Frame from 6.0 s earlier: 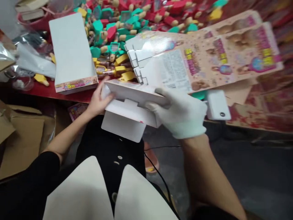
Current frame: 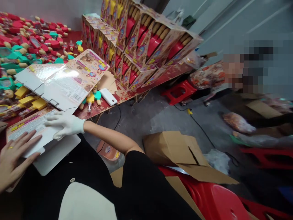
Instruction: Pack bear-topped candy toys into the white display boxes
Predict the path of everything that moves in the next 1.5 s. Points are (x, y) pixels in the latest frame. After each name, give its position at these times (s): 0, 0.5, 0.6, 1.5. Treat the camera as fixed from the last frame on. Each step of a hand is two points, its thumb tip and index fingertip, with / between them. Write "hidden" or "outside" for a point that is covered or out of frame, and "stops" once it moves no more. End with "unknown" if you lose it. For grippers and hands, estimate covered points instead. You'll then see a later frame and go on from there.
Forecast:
white display box: (41, 139) (49, 141) (49, 140) (52, 140)
left hand: (40, 147)/(45, 131) (43, 156)/(41, 135) (41, 159)/(39, 136) (42, 145)/(40, 134)
right hand: (58, 133)/(50, 121) (61, 150)/(51, 129) (65, 149)/(53, 128) (63, 132)/(57, 123)

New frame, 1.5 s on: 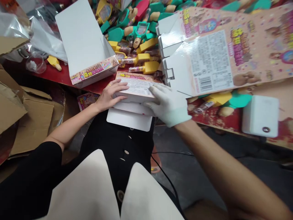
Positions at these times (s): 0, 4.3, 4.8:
white display box: (133, 101) outside hidden
tan cardboard insert: hidden (191, 71) (155, 106)
left hand: (127, 99)/(130, 89) (154, 67)/(141, 55) (139, 103)/(128, 87)

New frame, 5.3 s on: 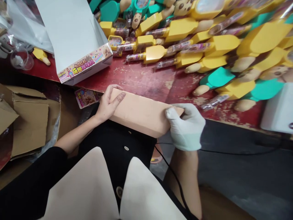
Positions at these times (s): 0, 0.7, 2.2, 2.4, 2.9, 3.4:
white display box: (79, 40) (79, 40) outside (176, 6) (178, 15) (175, 18)
tan cardboard insert: (142, 114) (148, 104) (134, 78) (147, 83) (154, 80) (139, 82)
left hand: (126, 93)/(121, 90) (122, 84)/(117, 85) (106, 92)/(96, 76) (107, 86)/(99, 65) (108, 82)/(100, 65) (110, 80)/(106, 58)
right hand: (165, 108)/(168, 108) (166, 101)/(163, 100) (150, 90)/(167, 75) (163, 96)/(181, 85) (172, 99)/(188, 90) (161, 95)/(163, 87)

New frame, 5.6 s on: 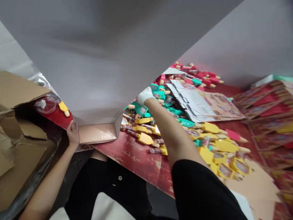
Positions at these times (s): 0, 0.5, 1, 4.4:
white display box: (101, 76) (111, 88) (110, 106) (127, 118)
red bear-topped candy toy: hidden (157, 167) (144, 159) (102, 138)
left hand: (73, 121)/(75, 128) (155, 171)/(149, 149) (90, 142)/(80, 127) (115, 160)/(111, 147)

